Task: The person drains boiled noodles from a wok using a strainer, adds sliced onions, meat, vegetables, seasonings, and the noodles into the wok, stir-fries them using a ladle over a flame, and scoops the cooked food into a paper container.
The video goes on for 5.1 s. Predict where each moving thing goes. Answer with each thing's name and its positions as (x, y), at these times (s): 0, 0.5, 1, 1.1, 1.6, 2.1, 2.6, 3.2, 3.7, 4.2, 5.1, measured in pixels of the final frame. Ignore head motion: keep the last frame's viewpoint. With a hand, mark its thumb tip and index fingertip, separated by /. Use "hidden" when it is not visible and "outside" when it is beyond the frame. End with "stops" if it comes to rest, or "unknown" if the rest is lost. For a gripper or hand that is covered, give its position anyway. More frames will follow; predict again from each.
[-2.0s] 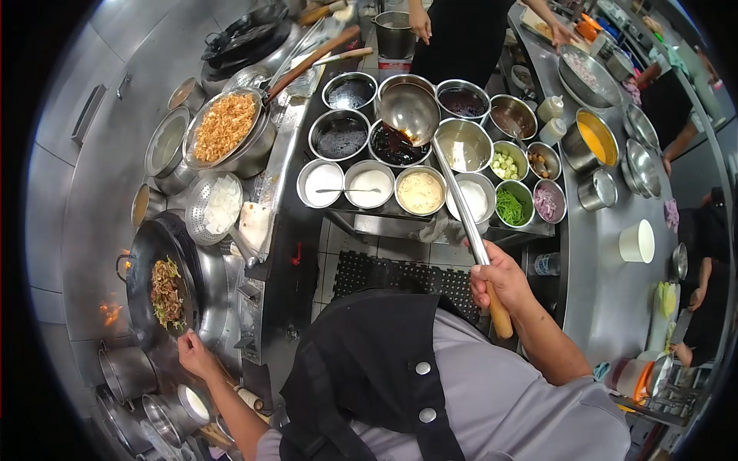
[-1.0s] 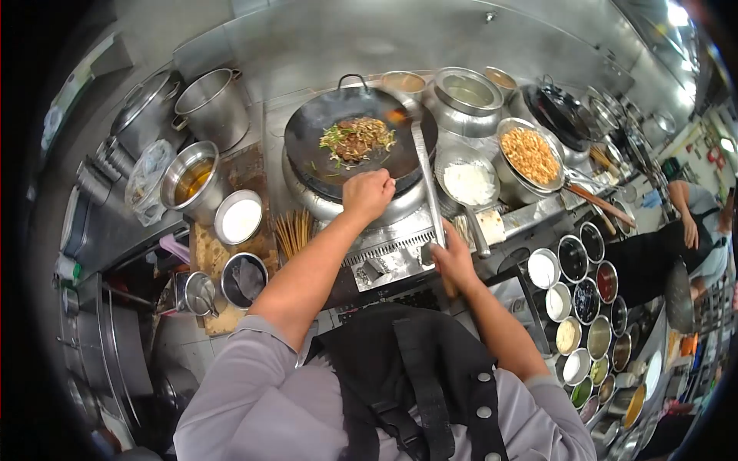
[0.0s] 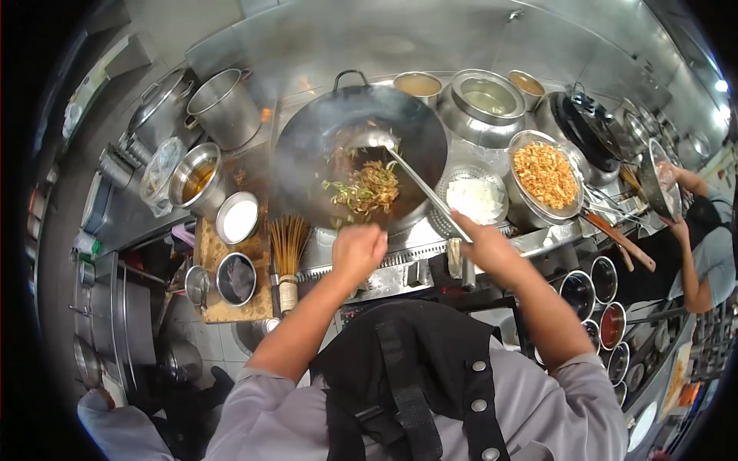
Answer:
black wok: (360, 159) (359, 168) (341, 173) (336, 178) (340, 147) (406, 161) (406, 161) (406, 161) (406, 161) (406, 161) (498, 317)
long steel ladle with wooden grip: (417, 182) (411, 182) (403, 173) (412, 166) (456, 173) (546, 238) (569, 197) (520, 214) (469, 190) (486, 248) (487, 288)
perforated steel strainer: (469, 199) (469, 199) (469, 199) (469, 199) (469, 199) (471, 204) (421, 157) (349, 113) (378, 99) (473, 204) (479, 201)
left hand: (387, 239)/(375, 245) (383, 247)/(372, 253) (376, 246)/(365, 250) (374, 256)/(364, 259) (386, 225)/(382, 214) (479, 251)/(478, 257) (346, 275)/(376, 260) (300, 196)/(295, 166) (382, 230)/(372, 199) (457, 257)/(455, 251) (416, 323)/(406, 317)
right hand: (468, 247)/(459, 212) (459, 252)/(453, 217) (450, 247)/(443, 211) (448, 263)/(450, 225) (474, 287)/(483, 246) (540, 338)/(551, 299) (557, 315)/(569, 274) (512, 308)/(525, 267) (486, 296)/(490, 252) (483, 323)/(498, 292) (643, 426)/(649, 433)

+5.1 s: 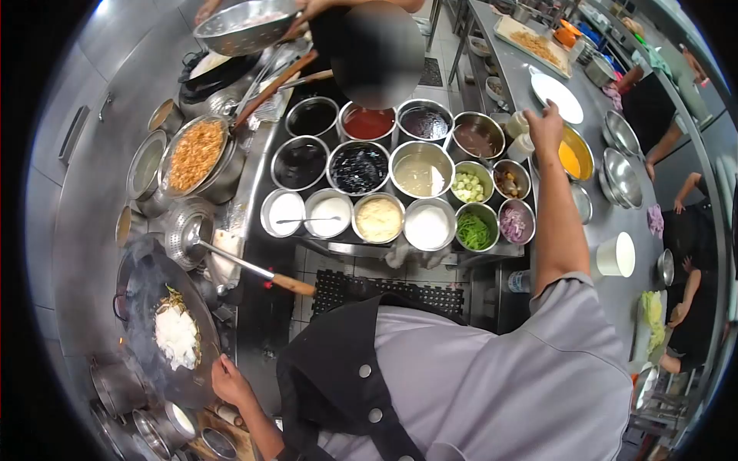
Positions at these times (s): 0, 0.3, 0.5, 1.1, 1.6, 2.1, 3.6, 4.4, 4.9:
black wok: (170, 324) (183, 332) (173, 359) (178, 409) (175, 411) (178, 370) (118, 335) (108, 343) (112, 340)
long steel ladle with wooden grip: (240, 262) (240, 262) (240, 262) (240, 262) (240, 262) (240, 262) (197, 255) (152, 309) (153, 305)
squeeze bottle of dark sauce: (522, 146) (523, 140) (524, 112) (220, 323) (208, 345) (360, 225) (437, 214) hidden hidden
left hand: (223, 354)/(221, 356) (244, 358)/(244, 363) (243, 361)/(243, 365) (251, 374)/(238, 371) (252, 377)/(238, 373) (252, 370)/(239, 366) (149, 328)/(152, 334) (152, 344)/(159, 357) (148, 339)/(155, 351)
right hand: (529, 104)/(551, 96) (515, 121)/(523, 104) (529, 87)/(535, 71) (261, 294)/(225, 272) (240, 315)/(215, 296) (362, 234)/(348, 181) (238, 288)/(221, 266) (165, 301)/(158, 293) (166, 292)/(158, 287)

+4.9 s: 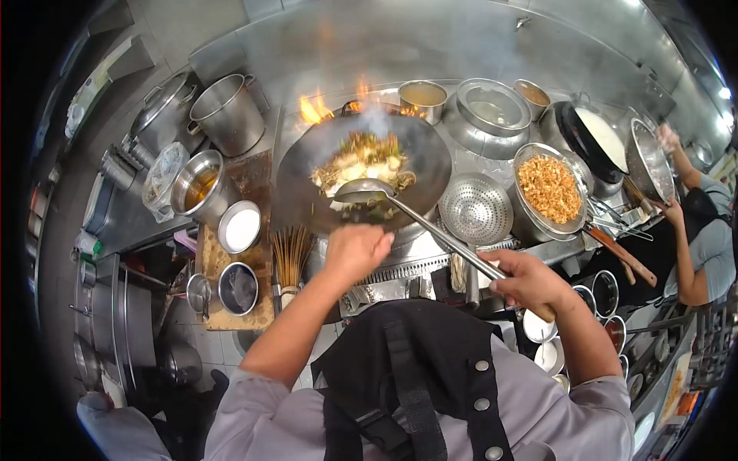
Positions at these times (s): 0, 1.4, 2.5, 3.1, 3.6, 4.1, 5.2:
black wok: (363, 174) (361, 178) (352, 163) (352, 163) (358, 165) (360, 173) (359, 179)
long steel ladle with wooden grip: (432, 229) (428, 233) (404, 159) (432, 188) (422, 233) (418, 211) (406, 205)
dark gray cloth: (239, 288) (239, 288) (236, 281) (254, 274) (351, 220) (363, 254) (362, 279)
left hand: (391, 238)/(375, 247) (385, 254)/(366, 262) (249, 283)/(224, 277) (236, 274)/(262, 250) (337, 199)/(350, 200) (358, 236)/(357, 237) (357, 253)/(358, 255)
right hand: (491, 283)/(478, 253) (492, 290)/(477, 259) (421, 198)/(423, 181) (444, 287)/(453, 260) (456, 306)/(457, 277) (459, 270)/(457, 241) (451, 267)/(446, 236)

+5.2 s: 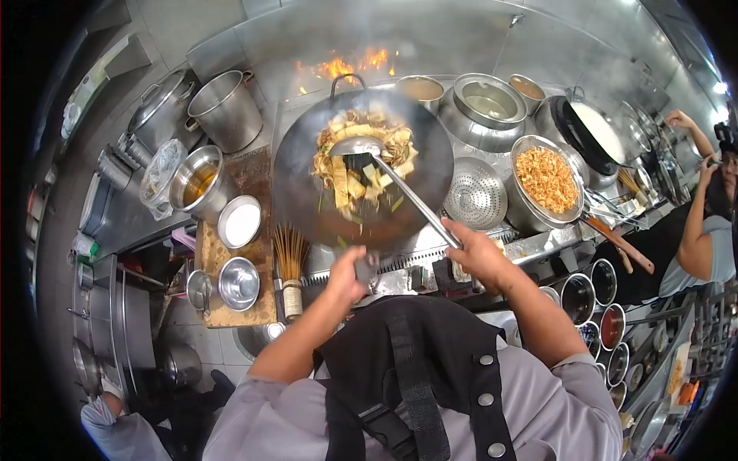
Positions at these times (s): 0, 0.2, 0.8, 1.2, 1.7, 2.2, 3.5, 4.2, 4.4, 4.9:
black wok: (363, 168) (362, 167) (358, 156) (356, 151) (357, 150) (364, 161) (365, 168) (364, 162) (362, 149) (367, 160)
long steel ladle with wooden grip: (409, 194) (425, 225) (416, 204) (429, 172) (402, 152) (432, 227) (409, 193) (431, 188) (417, 217) (468, 171)
dark gray cloth: (366, 269) (351, 244) (355, 224) (353, 213) (351, 212) (363, 224) (366, 270) (358, 232) (354, 210) (360, 226)
left hand: (361, 242)/(361, 245) (351, 225)/(351, 226) (355, 203)/(354, 204) (353, 194)/(351, 194) (351, 193)/(350, 194) (358, 205)/(358, 207) (360, 245)/(360, 247) (354, 214)/(353, 216) (354, 193)/(354, 195) (354, 208)/(359, 214)
right hand: (455, 254)/(449, 224) (493, 287)/(480, 257) (454, 279)/(457, 252) (435, 223)/(440, 206) (413, 182)/(416, 168) (506, 288)/(493, 259) (454, 253)/(449, 226) (457, 285)/(463, 257) (450, 293)/(454, 267) (487, 270)/(493, 238)

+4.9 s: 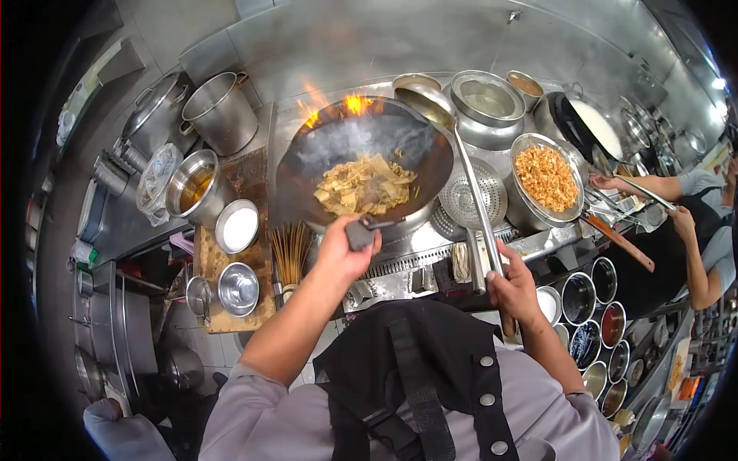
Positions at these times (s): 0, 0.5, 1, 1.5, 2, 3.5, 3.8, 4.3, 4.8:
black wok: (364, 165) (366, 160) (367, 157) (357, 157) (360, 151) (350, 172) (348, 162) (331, 157) (322, 164)
long steel ladle with wooden grip: (468, 173) (479, 185) (472, 184) (443, 175) (402, 150) (441, 176) (434, 193) (200, 187) (246, 148)
dark gray cloth: (360, 234) (353, 227) (355, 226) (355, 223) (353, 219) (353, 253) (356, 230) (355, 229) (344, 216)
left hand: (353, 213)/(357, 219) (349, 213)/(350, 218) (352, 213)/(352, 216) (351, 203)/(350, 204) (348, 198)/(348, 199) (349, 234)/(350, 234) (351, 209)/(351, 209) (337, 203)/(345, 201) (331, 195)/(336, 192)
right hand: (489, 274)/(495, 241) (496, 275)/(502, 242) (491, 275)/(497, 241) (449, 230)/(453, 208) (416, 187)/(416, 171) (456, 291)/(466, 261) (450, 298)/(459, 275) (226, 218)/(225, 188) (275, 182)/(277, 154)

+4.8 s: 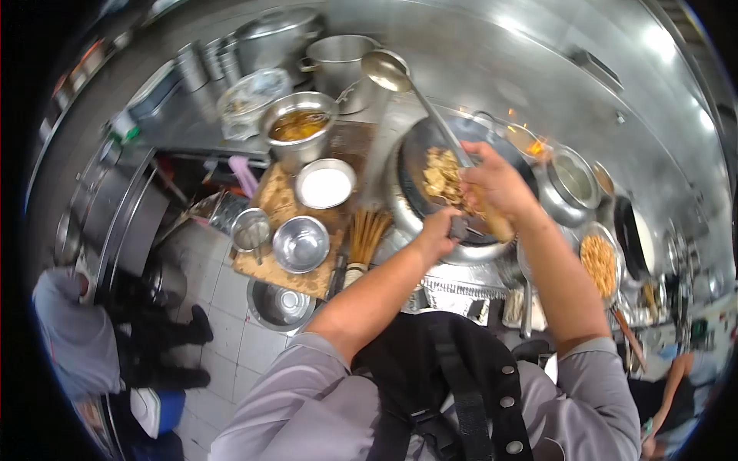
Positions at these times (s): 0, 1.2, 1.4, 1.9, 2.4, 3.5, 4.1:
black wok: (461, 173) (494, 190) (487, 203) (490, 201) (492, 193) (494, 198) (498, 201)
long steel ladle with wooden grip: (438, 124) (525, 258) (520, 231) (534, 241) (528, 242) (536, 258) (537, 278)
dark gray cloth: (459, 227) (470, 246) (451, 292) (455, 285) (460, 267) (475, 253) (468, 253)
left hand: (457, 204)/(459, 203) (472, 226)/(472, 226) (459, 266)/(457, 265) (460, 263)/(458, 263) (464, 251)/(460, 251) (480, 227)/(478, 229) (474, 236)/(470, 237)
right hand: (458, 171)/(458, 147) (555, 321)/(551, 293) (533, 305)/(535, 277) (542, 310)/(546, 285) (541, 304)/(544, 279) (569, 329)/(567, 301) (565, 338)/(562, 311)

